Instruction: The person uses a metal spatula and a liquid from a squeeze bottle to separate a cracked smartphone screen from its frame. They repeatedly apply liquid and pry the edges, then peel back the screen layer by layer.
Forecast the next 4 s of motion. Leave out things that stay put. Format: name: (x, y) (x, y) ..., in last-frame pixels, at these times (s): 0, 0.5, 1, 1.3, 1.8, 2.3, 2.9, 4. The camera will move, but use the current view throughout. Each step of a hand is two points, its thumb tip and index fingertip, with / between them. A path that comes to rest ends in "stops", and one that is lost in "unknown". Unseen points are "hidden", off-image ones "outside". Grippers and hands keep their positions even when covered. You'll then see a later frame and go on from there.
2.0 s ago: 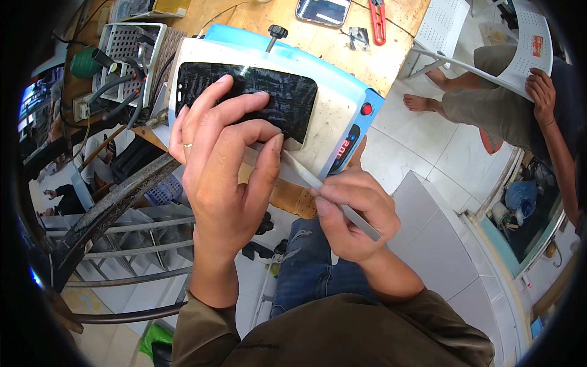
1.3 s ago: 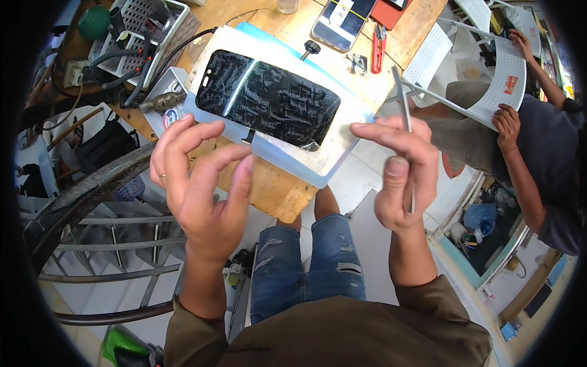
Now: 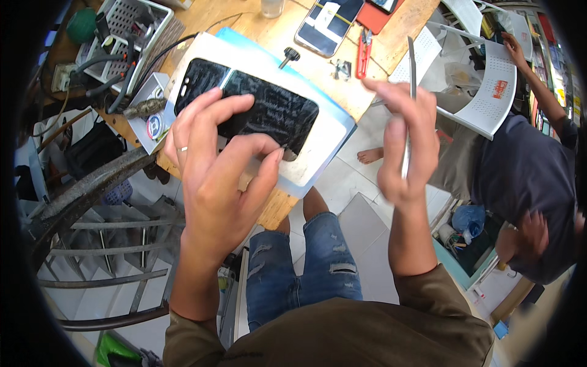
thin metal spatula: (411, 108) (365, 93) (334, 85) (320, 82) stops
clear squeeze bottle with needle tip: (271, 6) (271, 6) (262, 30) (338, 9) (339, 250) (305, 243) (302, 244) hidden
left hand: (261, 158)/(262, 149) (219, 221)/(215, 216) (235, 245)/(232, 239) (271, 190)/(257, 162) (260, 169)/(264, 155) (256, 145)/(258, 137) stops
right hand: (372, 120)/(376, 93) (310, 80)/(307, 77) (253, 28)/(256, 1) (320, 33)/(338, 1) (327, 251)/(332, 223) (295, 239)/(295, 211) (292, 237)/(290, 211) (348, 46)/(365, 26)

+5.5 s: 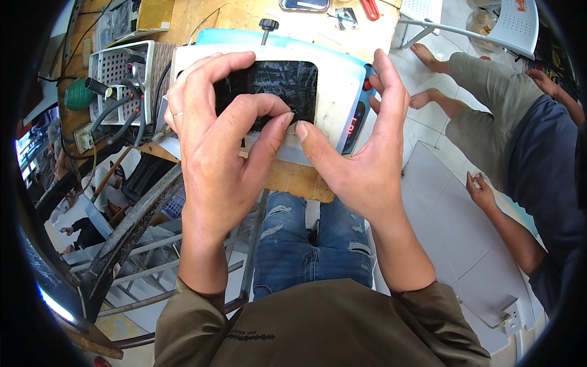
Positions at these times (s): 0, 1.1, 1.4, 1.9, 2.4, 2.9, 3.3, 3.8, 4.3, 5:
left hand: (270, 122)/(267, 110) (266, 115)/(263, 102) (267, 117)/(264, 105) (267, 137)/(260, 125) (263, 129)/(254, 118) unknown
right hand: (306, 127)/(383, 55) (307, 129)/(381, 54) (302, 128)/(382, 48) (294, 129)/(381, 50) stops

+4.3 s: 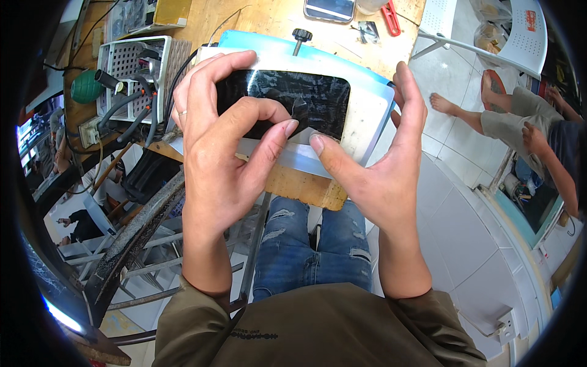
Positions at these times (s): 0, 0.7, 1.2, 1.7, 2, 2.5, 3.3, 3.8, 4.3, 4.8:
thin metal spatula: (352, 51) (352, 51) (352, 51) (352, 51) (352, 51) (352, 51) (353, 50) (340, 44) (343, 103) (342, 187)
left hand: (275, 127)/(269, 116) (279, 133)/(272, 121) (279, 130)/(274, 117) (278, 130)/(274, 118) (277, 129)/(272, 119) (277, 128)/(268, 118) (279, 142)/(273, 130) (261, 147)/(249, 135) (351, 215)/(343, 189) (303, 174)/(277, 155)
right hand: (317, 139)/(404, 66) (316, 140)/(404, 59) (334, 187)/(336, 140) (315, 190)/(315, 142) (316, 188)/(312, 142) (323, 183)/(312, 143) (361, 46)/(363, 36) (359, 56)/(364, 52) (402, 226)/(412, 220) (347, 209)/(340, 217)

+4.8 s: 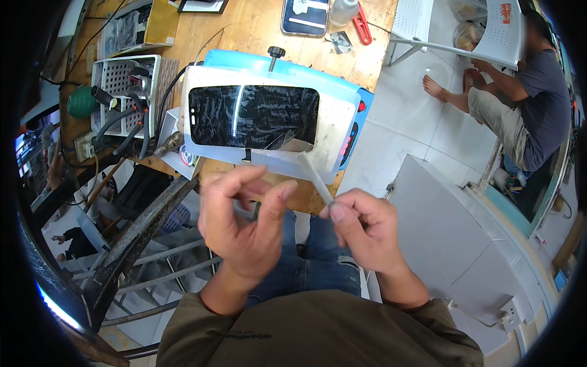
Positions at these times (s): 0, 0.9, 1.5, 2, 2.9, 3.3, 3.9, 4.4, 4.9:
thin metal spatula: (323, 191) (314, 184) (314, 183) (316, 183) (321, 184) (324, 185) (324, 185) (325, 188) (319, 185)
left hand: (284, 179)/(259, 163) (291, 161)/(273, 118) (295, 161)/(271, 117) (292, 159)/(272, 118) (298, 161)/(273, 118) (304, 163)/(274, 118) (304, 164)/(271, 117) (309, 169)/(270, 117) (304, 169)/(268, 118)
right hand: (329, 211)/(324, 219) (318, 197)/(311, 207) (321, 196)/(312, 205) (322, 195)/(314, 204) (328, 196)/(320, 203) (332, 197)/(324, 205) (331, 197)/(322, 205) (332, 199)/(324, 206) (325, 199)/(317, 206)

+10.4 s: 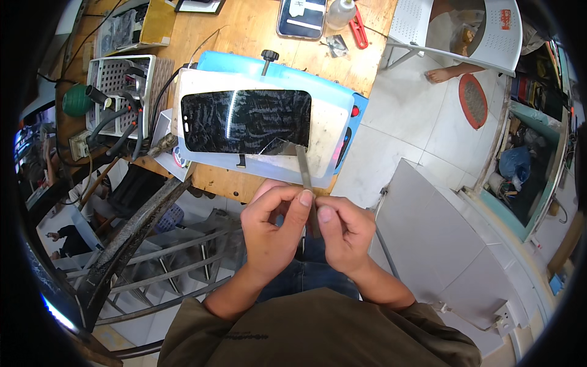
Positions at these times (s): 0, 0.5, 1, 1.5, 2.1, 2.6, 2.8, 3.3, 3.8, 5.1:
thin metal spatula: (307, 188) (304, 188) (308, 189) (308, 188) (307, 188) (307, 188) (307, 189) (303, 192) (285, 185) (298, 190)
clear squeeze bottle with needle tip: (340, 14) (338, 16) (377, 215) (332, 235) (332, 234) (332, 231) (341, 234) (403, 141) (339, 19) (341, 11)
left hand: (307, 197)/(309, 195) (302, 192)/(303, 194) (307, 197)/(305, 199) (309, 201)/(310, 200) (310, 204)/(310, 201) (310, 205)/(309, 201) (309, 204)/(311, 202) (304, 205)/(305, 205) (286, 193)/(286, 201) (277, 219)/(278, 212)
right hand: (320, 207)/(314, 202) (326, 29)/(343, 6) (356, 237)/(361, 179) (319, 237)/(305, 203) (319, 234)/(307, 211) (320, 229)/(307, 205) (324, 235)/(313, 206) (381, 146)/(390, 107) (326, 32)/(341, 0) (295, 201)/(295, 203)

